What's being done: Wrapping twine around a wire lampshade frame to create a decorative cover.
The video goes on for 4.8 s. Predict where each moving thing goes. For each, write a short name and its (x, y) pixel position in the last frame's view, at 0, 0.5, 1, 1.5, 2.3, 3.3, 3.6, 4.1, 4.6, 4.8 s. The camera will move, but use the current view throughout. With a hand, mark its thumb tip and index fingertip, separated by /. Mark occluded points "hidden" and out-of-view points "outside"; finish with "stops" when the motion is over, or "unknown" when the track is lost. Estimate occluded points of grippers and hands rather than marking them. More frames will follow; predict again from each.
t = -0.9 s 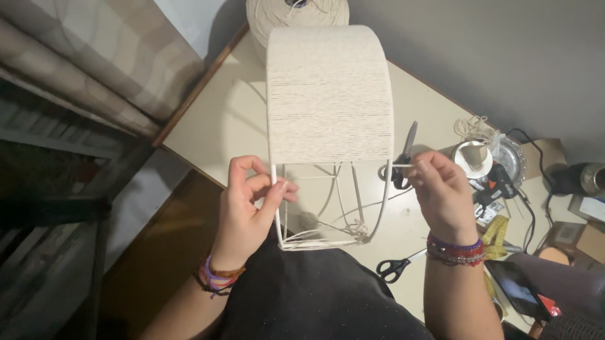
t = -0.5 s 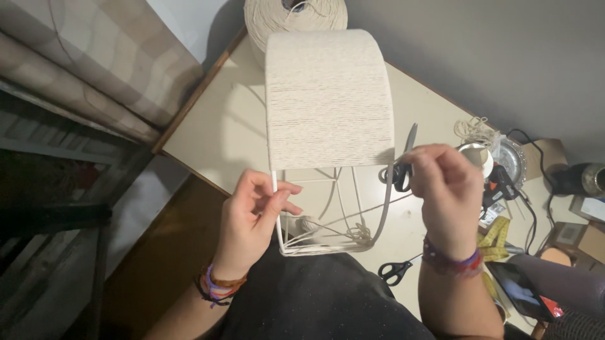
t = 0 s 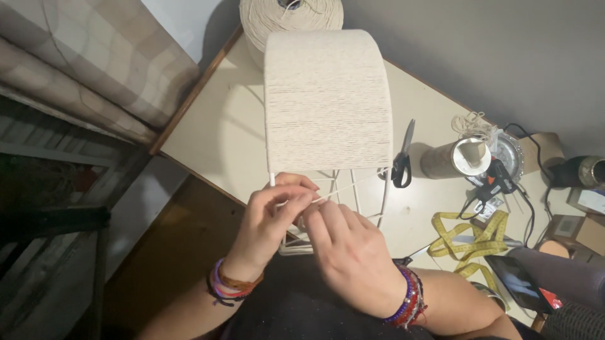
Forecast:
twine-wrapped wire lampshade frame: (327, 142) (327, 142) (332, 146) (330, 153) (329, 154) (325, 159) (322, 151) (327, 146) (327, 154) (328, 153)
cream twine strand: (323, 197) (319, 189) (315, 201) (320, 211) (325, 214) (339, 218) (354, 209) (336, 198) (292, 198) (297, 192)
left hand: (307, 197)/(319, 208) (306, 193)/(312, 195) (309, 200)/(306, 197) (301, 212)/(304, 212) (301, 210)/(301, 210) (299, 210)/(299, 206) (291, 205)/(294, 206) (296, 199)/(300, 200) stops
right hand: (326, 226)/(310, 214) (399, 191)/(399, 188) (388, 174)/(384, 182) (393, 191)/(380, 211) (387, 182)/(373, 218) (386, 194)/(375, 212) (395, 202)/(370, 213) (400, 211)/(396, 200) (376, 207)/(386, 183) (379, 204)/(389, 181)

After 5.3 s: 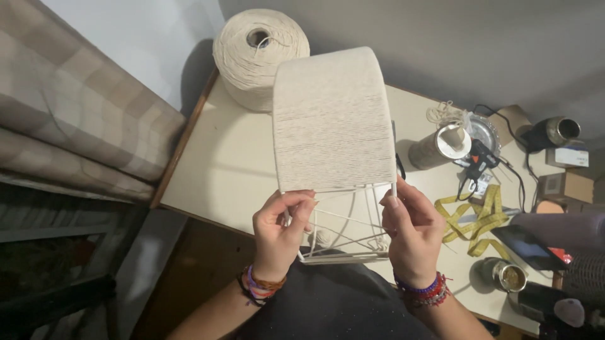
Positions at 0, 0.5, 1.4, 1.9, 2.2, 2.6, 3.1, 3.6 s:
twine-wrapped wire lampshade frame: (336, 156) (311, 155) (339, 171) (331, 168) stops
cream twine strand: (323, 194) (288, 214) (280, 228) (273, 227) (276, 226) (270, 228) (277, 236) (277, 236)
left hand: (310, 203)/(312, 203) (279, 216)/(286, 218) (282, 227)/(281, 227) (276, 228)/(275, 231) (276, 228)/(278, 229) (268, 234)/(271, 231) (243, 282)/(254, 272) (239, 276)/(246, 268)
right hand: (391, 200)/(392, 176) (345, 211)/(347, 187) (286, 235)/(278, 220) (278, 231)/(271, 216) (282, 243)/(277, 215) (282, 263)/(266, 233) (283, 267)/(261, 236) (277, 265)/(263, 237)

